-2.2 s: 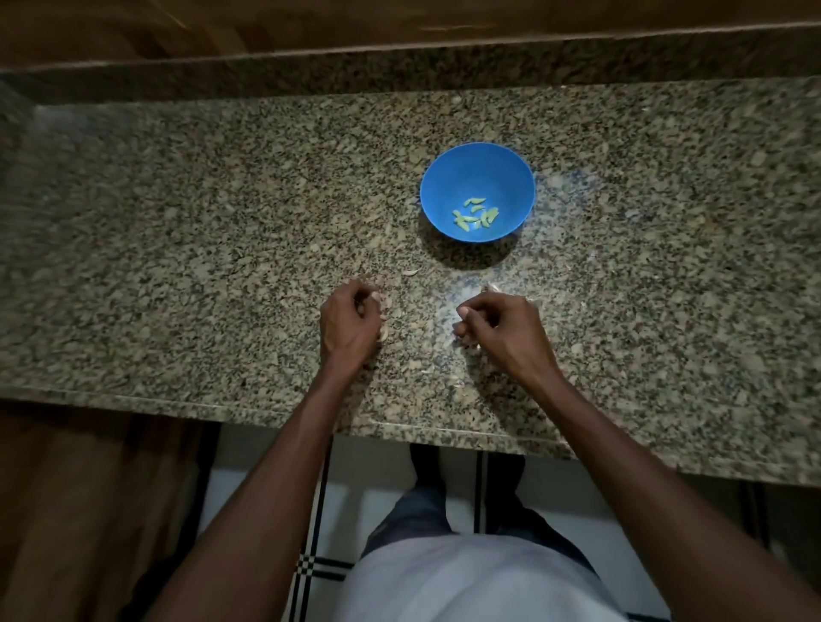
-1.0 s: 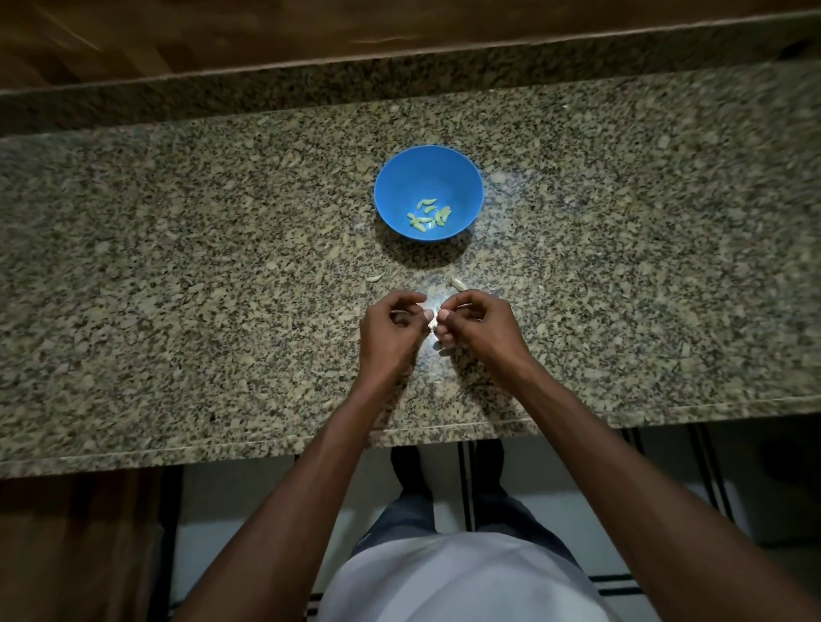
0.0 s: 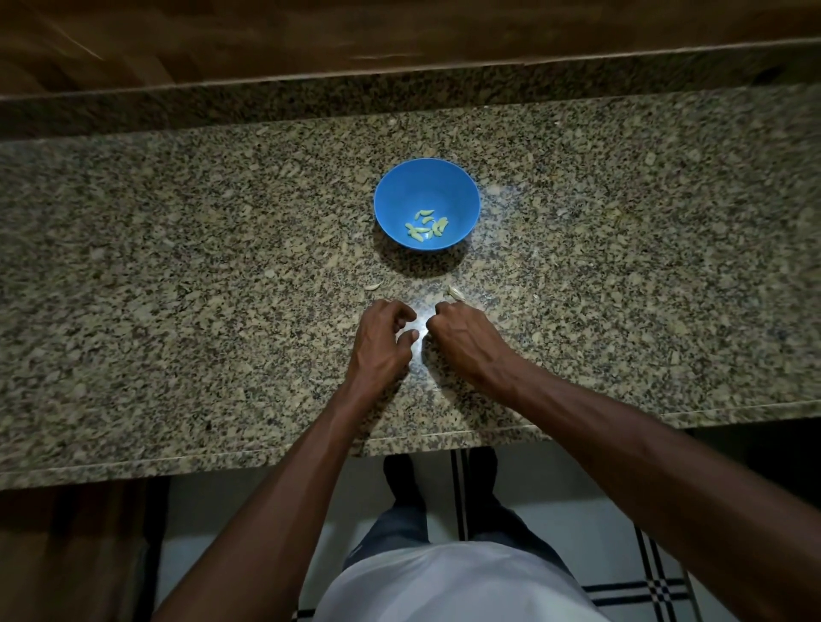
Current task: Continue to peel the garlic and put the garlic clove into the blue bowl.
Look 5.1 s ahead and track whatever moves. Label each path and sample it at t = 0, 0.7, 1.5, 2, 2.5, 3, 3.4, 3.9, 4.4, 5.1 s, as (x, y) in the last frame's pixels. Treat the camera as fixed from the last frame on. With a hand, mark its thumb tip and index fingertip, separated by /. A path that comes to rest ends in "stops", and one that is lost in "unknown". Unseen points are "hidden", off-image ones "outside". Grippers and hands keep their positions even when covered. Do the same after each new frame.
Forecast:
left hand: (416, 332)/(410, 320) (421, 323)/(424, 311) (426, 325)/(424, 326) (420, 320)/(418, 316) (422, 322)/(418, 321) (412, 343)/(410, 337) (417, 329)/(417, 322) (413, 331)/(413, 327) stops
right hand: (443, 325)/(445, 329) (432, 317)/(431, 315) (442, 324)/(430, 323) (434, 322)/(431, 321) (428, 321)/(423, 315) (440, 319)/(438, 317) (439, 324)/(437, 315) (431, 329)/(431, 325) stops

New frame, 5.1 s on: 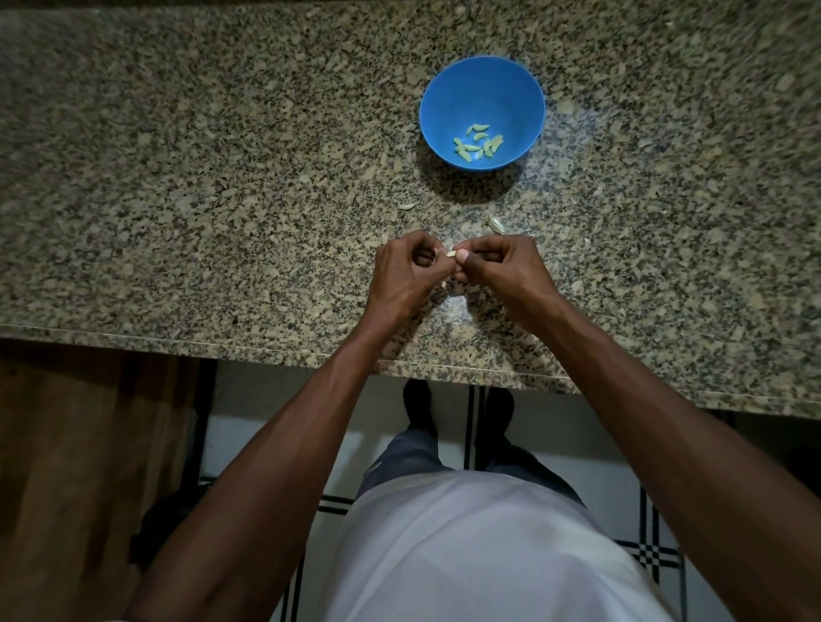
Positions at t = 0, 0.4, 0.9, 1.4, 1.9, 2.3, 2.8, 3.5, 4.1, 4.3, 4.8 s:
left hand: (450, 257)/(440, 258) (432, 256)/(427, 255) (449, 259)/(446, 252) (446, 261)/(445, 260) (442, 254)/(441, 256) (444, 263)/(439, 265) (439, 262)/(441, 260) (447, 266)/(447, 260) (456, 259)/(449, 257) stops

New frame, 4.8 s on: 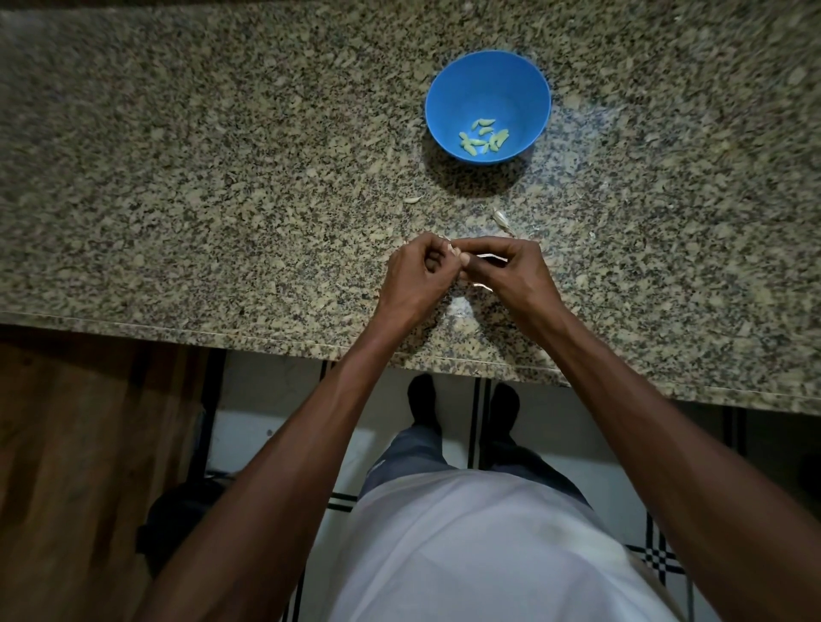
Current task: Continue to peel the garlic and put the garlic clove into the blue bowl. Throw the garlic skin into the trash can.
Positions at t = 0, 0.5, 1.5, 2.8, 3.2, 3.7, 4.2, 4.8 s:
small garlic clove: (457, 253) (461, 248) (457, 258) (545, 214) hidden hidden hidden hidden
papery garlic skin: hidden (444, 244) hidden (443, 255) (434, 279) (424, 308) (424, 308) (355, 317)
left hand: (460, 251)/(448, 257) (448, 250)/(446, 263) (453, 264)/(440, 265) (440, 262)/(429, 262) (394, 235)/(403, 223) (383, 283)/(403, 247) (432, 312)/(429, 277) (427, 303)/(431, 307)
right hand: (461, 258)/(457, 247) (463, 256)/(462, 246) (466, 264)/(463, 261) (527, 211)/(530, 204) (448, 234)/(444, 231) (475, 318)/(479, 302) (454, 301)/(446, 290) (449, 314)/(448, 314)

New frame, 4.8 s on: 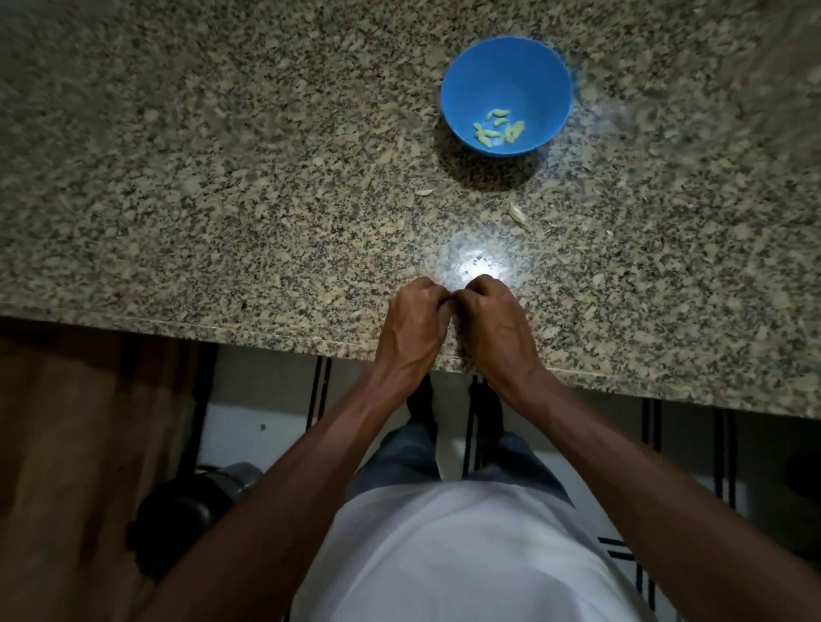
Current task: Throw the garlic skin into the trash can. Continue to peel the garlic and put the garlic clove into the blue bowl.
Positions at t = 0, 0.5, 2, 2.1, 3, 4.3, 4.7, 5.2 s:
papery garlic skin: (369, 314) (302, 322) (112, 608) (130, 592) hidden hidden hidden hidden
left hand: (440, 300)/(444, 305) (300, 316)/(303, 320) (129, 611)/(124, 610) (148, 596)/(147, 595) unknown
right hand: (463, 312)/(461, 312) (305, 310)/(305, 320) (122, 598)/(119, 599) (139, 585)/(130, 587) unknown

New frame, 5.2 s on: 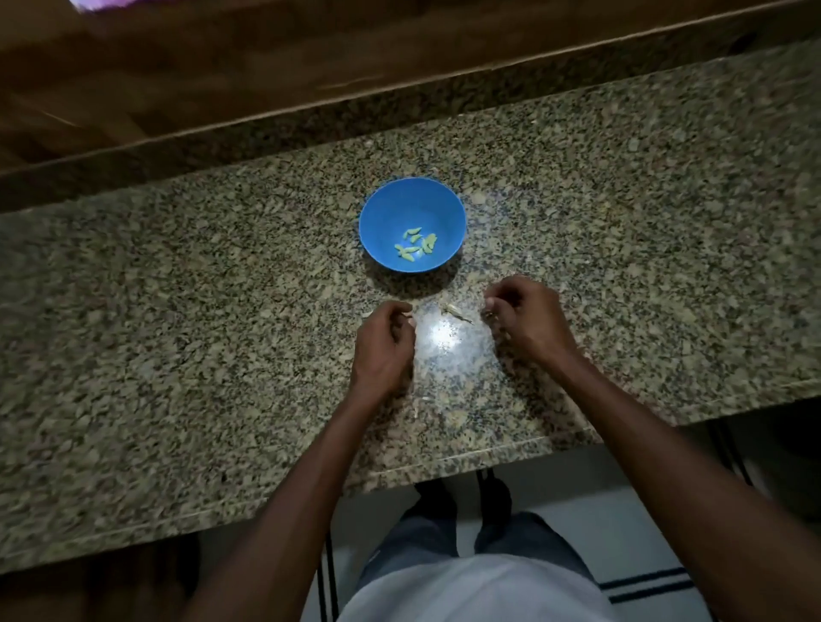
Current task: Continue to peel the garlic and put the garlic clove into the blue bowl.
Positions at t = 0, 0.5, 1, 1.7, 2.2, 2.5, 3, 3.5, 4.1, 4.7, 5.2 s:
small garlic clove: (489, 308) (436, 232) (407, 227) stops
small garlic clove: (369, 315) (369, 315) (388, 322) (416, 334) (418, 335) (419, 337) (420, 339) (430, 346) stops
left hand: (407, 320)/(409, 311) (427, 308)/(429, 296) (370, 316)/(371, 314) (417, 331)/(396, 326) (388, 348)/(380, 337) (388, 346)/(379, 338) (412, 351)/(415, 337) (422, 349)/(424, 341) (440, 351)/(431, 349) (431, 356)/(434, 355) (430, 353)/(426, 349)
right hand: (493, 303)/(491, 307) (441, 228)/(438, 219) (451, 282)/(448, 279) (417, 333)/(419, 330) (418, 352)/(423, 363) (413, 362)/(420, 362) (428, 341)/(425, 339) (434, 344)/(436, 347) (450, 340)/(447, 349) (443, 338)/(439, 342) (444, 350)/(441, 340)

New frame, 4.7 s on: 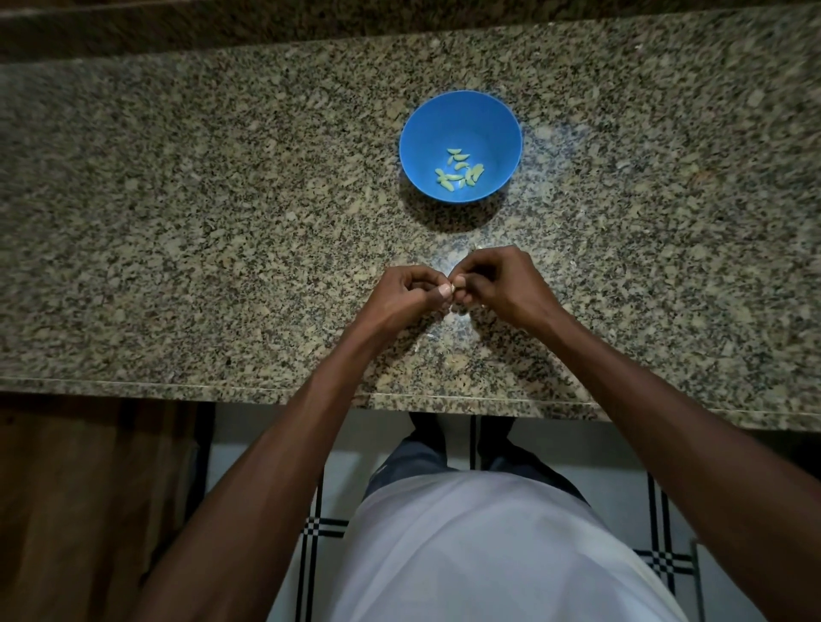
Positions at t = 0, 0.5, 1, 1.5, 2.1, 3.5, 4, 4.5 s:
left hand: (445, 294)/(448, 295) (444, 292)/(442, 287) (437, 288)/(423, 275) (435, 288)/(426, 272) (424, 288)/(426, 273) (447, 295)/(453, 303) (438, 293)/(449, 306) (441, 288)/(442, 282)
right hand: (462, 279)/(456, 282) (460, 291)/(459, 280) (465, 284)/(455, 276) (446, 285)/(454, 286) (434, 284)/(438, 284) (481, 292)/(465, 290) (469, 284)/(458, 287) (463, 285)/(461, 291)

